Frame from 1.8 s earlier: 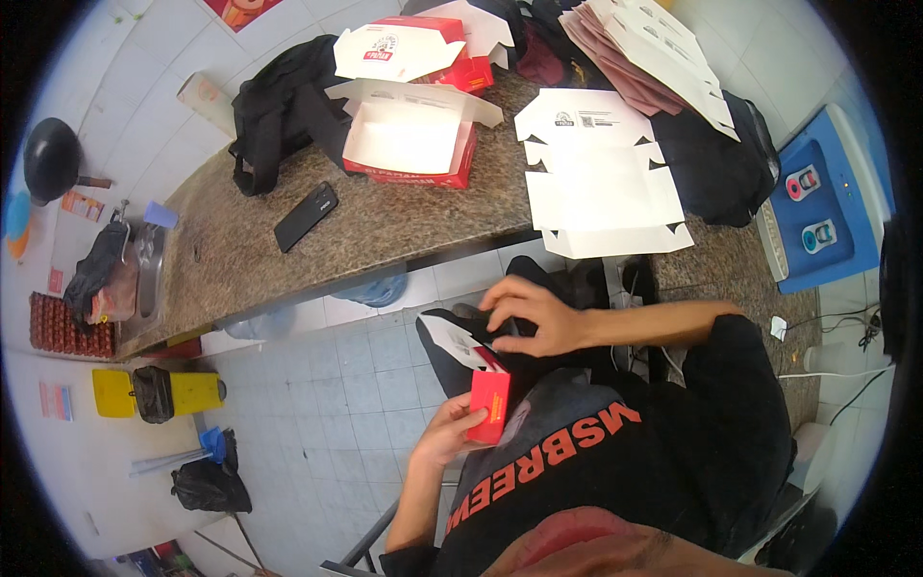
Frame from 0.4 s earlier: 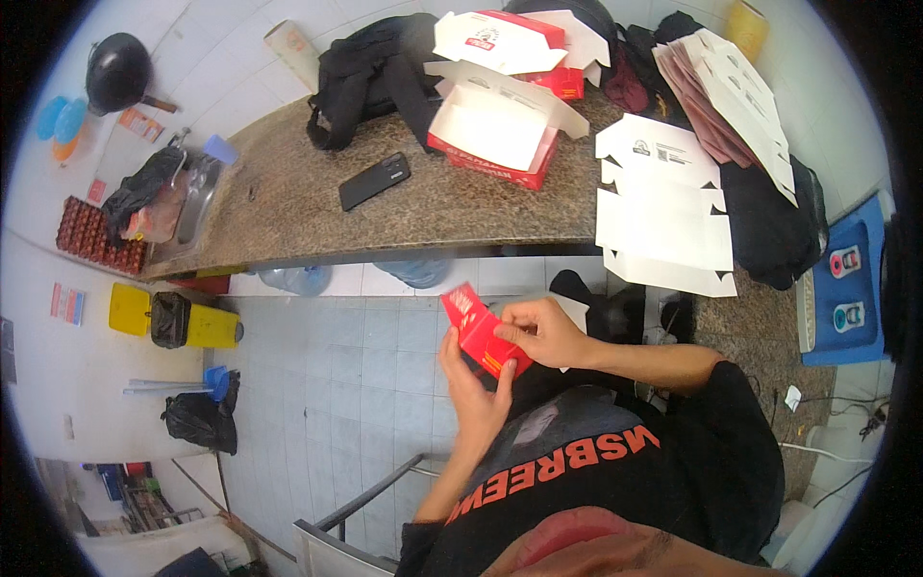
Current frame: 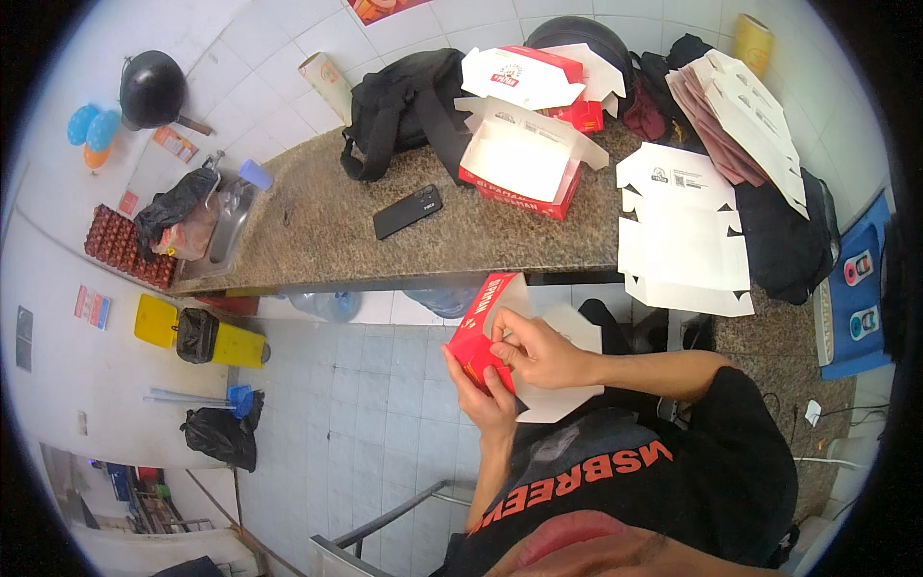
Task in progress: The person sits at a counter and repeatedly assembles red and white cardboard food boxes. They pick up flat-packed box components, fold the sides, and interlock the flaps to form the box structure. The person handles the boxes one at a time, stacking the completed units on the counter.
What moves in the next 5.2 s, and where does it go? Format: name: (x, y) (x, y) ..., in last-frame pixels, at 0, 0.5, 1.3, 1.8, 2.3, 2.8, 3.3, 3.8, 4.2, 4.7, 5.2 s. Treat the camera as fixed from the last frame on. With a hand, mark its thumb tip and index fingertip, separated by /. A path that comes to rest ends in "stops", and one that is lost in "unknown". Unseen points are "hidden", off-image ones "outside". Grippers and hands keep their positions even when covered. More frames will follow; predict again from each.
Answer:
red and white cardboard food box: (508, 343) (503, 335) (517, 142) stops
red and white cardboard food box: (682, 231) (682, 231) (682, 231) (589, 364) (581, 411) (579, 417) (440, 324) (498, 324) (506, 343) (498, 359) (532, 398)
left hand: (489, 365)/(444, 348) (483, 370)/(432, 354) (522, 393)/(508, 377) (551, 416)/(555, 385) (569, 414)/(578, 419) (560, 416)/(567, 421) (484, 396)/(457, 382) (487, 395)/(447, 374) (475, 386)/(428, 372) (453, 390)/(481, 371) (506, 410)/(509, 381)
right hand: (496, 351)/(499, 344) (484, 354)/(479, 342) (661, 291)/(645, 253) (638, 391)/(619, 395) (586, 406)/(582, 396) (573, 404)/(578, 401) (502, 412)/(500, 409) (499, 363)/(495, 339) (488, 391)/(479, 370) (553, 401)/(526, 380) (566, 404)/(555, 407)

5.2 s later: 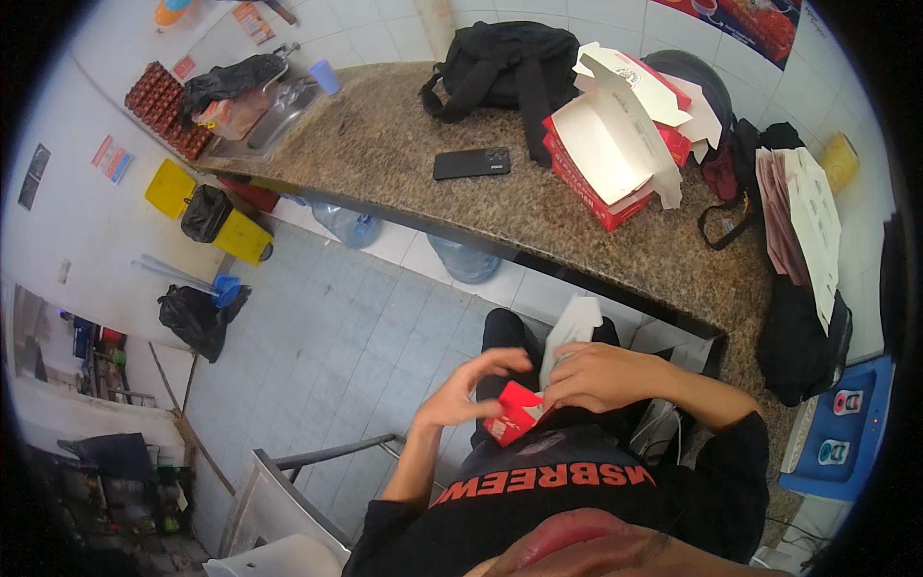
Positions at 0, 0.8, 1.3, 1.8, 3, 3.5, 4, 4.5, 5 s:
red and white cardboard food box: (537, 387) (533, 404) (534, 414) (547, 415) (545, 382) (529, 347) (529, 339) (490, 354) (459, 323)
left hand: (506, 389)/(517, 361) (516, 436)/(525, 434) (536, 427)/(549, 422) (543, 431)/(554, 436) (532, 387)/(505, 354) (499, 352)/(474, 318) (507, 351)/(477, 315) (412, 350)/(421, 332) (457, 377)/(429, 350)
right hand: (566, 404)/(554, 404) (611, 378)/(608, 368) (549, 408)/(553, 388) (554, 395)/(554, 378) (525, 378)/(542, 385) (522, 333)/(531, 327) (522, 338)/(526, 334) (511, 431)/(496, 433) (476, 308)/(462, 297)

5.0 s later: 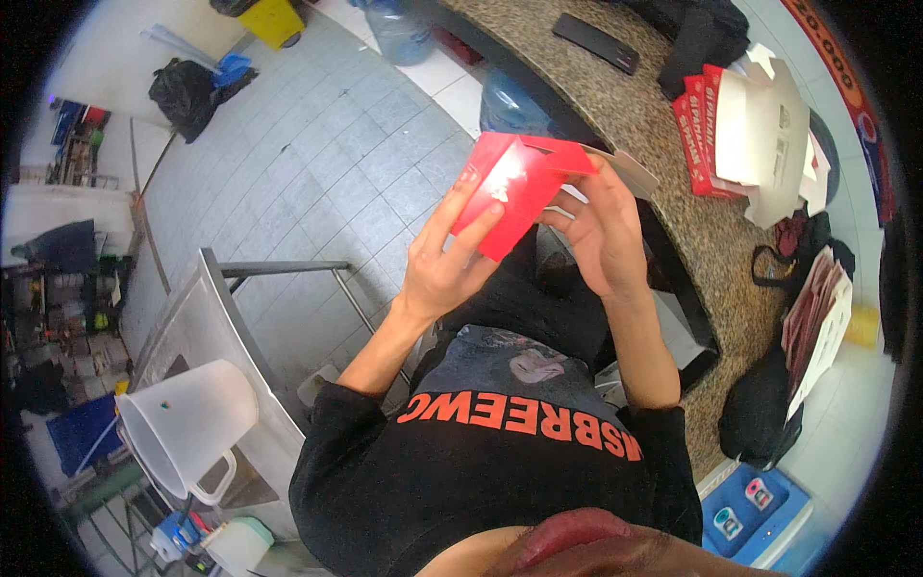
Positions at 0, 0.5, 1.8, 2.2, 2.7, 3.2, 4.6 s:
red and white cardboard food box: (519, 185) (518, 191) (572, 290) (545, 312) (547, 323) (562, 299) (709, 343)
left hand: (493, 243)/(491, 200) (499, 256)/(515, 225) (504, 251)/(507, 209) (495, 296)/(499, 263) (499, 309)/(515, 271) (532, 283)/(537, 275) (638, 372)/(645, 380)
right hand: (583, 184)/(564, 161) (579, 197)/(578, 190) (645, 262)/(651, 213) (618, 324)/(588, 274) (608, 359)/(600, 313) (621, 321)/(612, 308) (799, 303)/(775, 277)

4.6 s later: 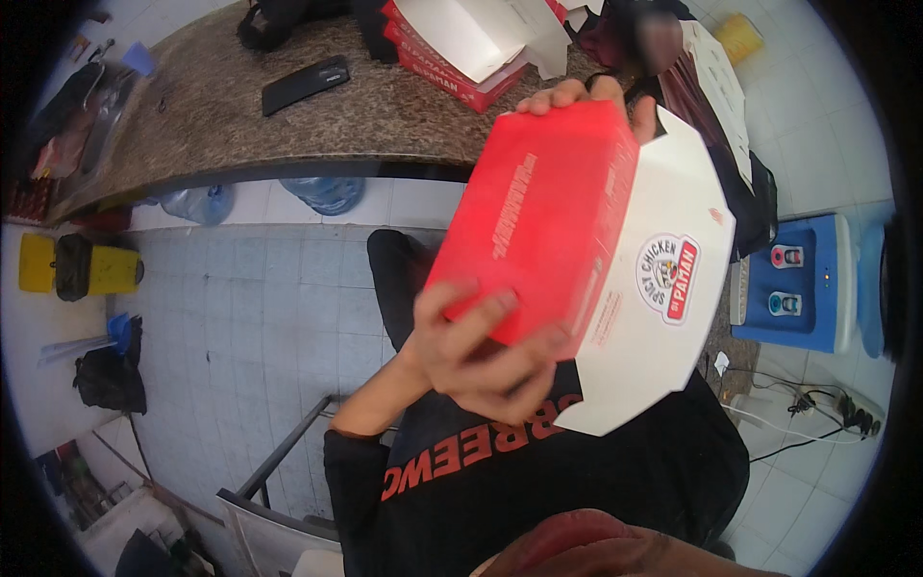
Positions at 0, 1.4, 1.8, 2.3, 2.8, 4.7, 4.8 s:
red and white cardboard food box: (584, 245) (585, 109) stops
left hand: (536, 340)/(533, 356) (423, 297)/(395, 279) (417, 291)/(391, 268) stops
right hand: (648, 103)/(595, 114) (636, 132)/(635, 133) (711, 115)/(715, 109) (709, 114)/(708, 111) (716, 99)/(713, 105) (708, 74)/(708, 68) (701, 76)/(701, 71)

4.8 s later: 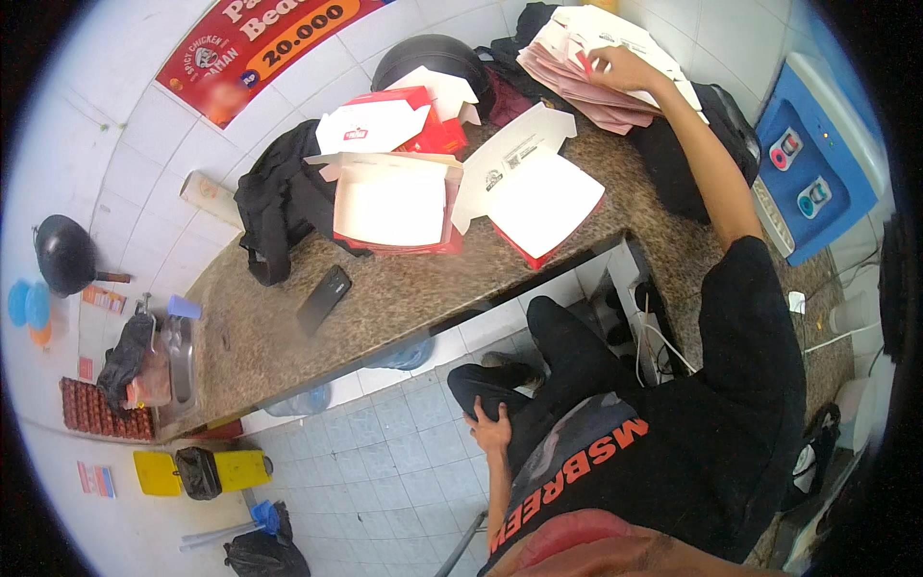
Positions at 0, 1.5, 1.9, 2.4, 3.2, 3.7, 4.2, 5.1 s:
red and white cardboard food box: (613, 50) (539, 448) (520, 465) (511, 475) (401, 459) (435, 474) (462, 478) (471, 481)
left hand: (504, 404)/(477, 395) (539, 436)/(555, 426) (530, 453)/(536, 447) (500, 454)/(477, 441) (442, 470)/(393, 478) (438, 463)/(407, 454) (485, 457)/(462, 439) (519, 449)/(532, 450)
right hand: (595, 61)/(593, 55) (535, 407)/(538, 404) (528, 414)/(540, 407) (517, 447)/(524, 420) (433, 436)/(429, 433) (466, 461)/(439, 451) (526, 427)/(518, 438) (503, 431)/(488, 432)

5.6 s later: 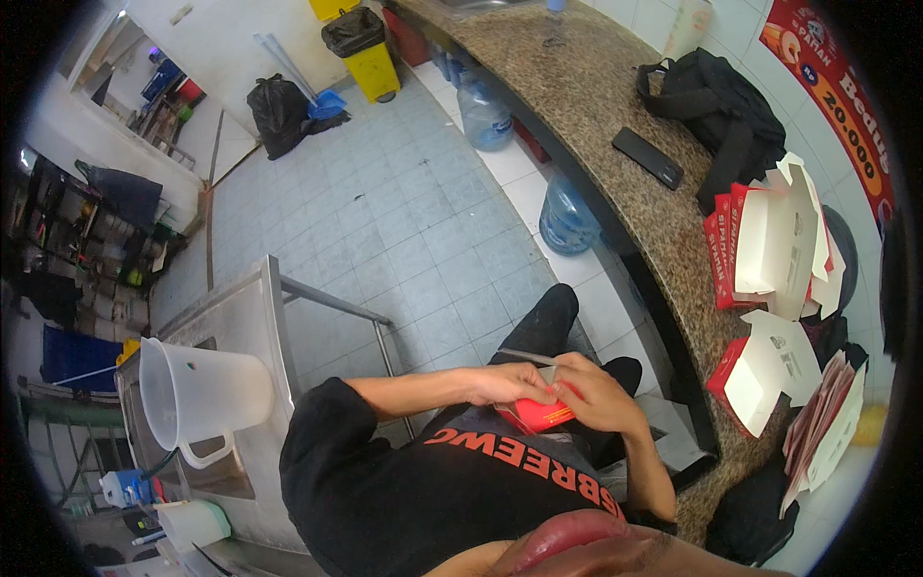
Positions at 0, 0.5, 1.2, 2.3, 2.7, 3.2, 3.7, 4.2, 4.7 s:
red and white cardboard food box: (539, 401) (555, 326) (588, 341) (559, 333) (541, 361) (548, 361) (794, 240) (777, 229) (782, 240)
left hand: (552, 390)/(545, 410) (546, 388)/(544, 374) (559, 324)/(556, 272) (515, 332)/(517, 296) (495, 358)/(499, 329) (508, 328)/(513, 328) (545, 351)/(547, 349) (590, 356)/(600, 334) (699, 181)/(702, 192)
right hand: (562, 381)/(565, 383) (555, 385)/(569, 363) (598, 314)/(610, 318) (615, 329)/(610, 310) (571, 325)/(565, 304) (600, 358)/(585, 356) (819, 296)/(799, 278) (808, 286)/(809, 277) (773, 307)/(801, 288)

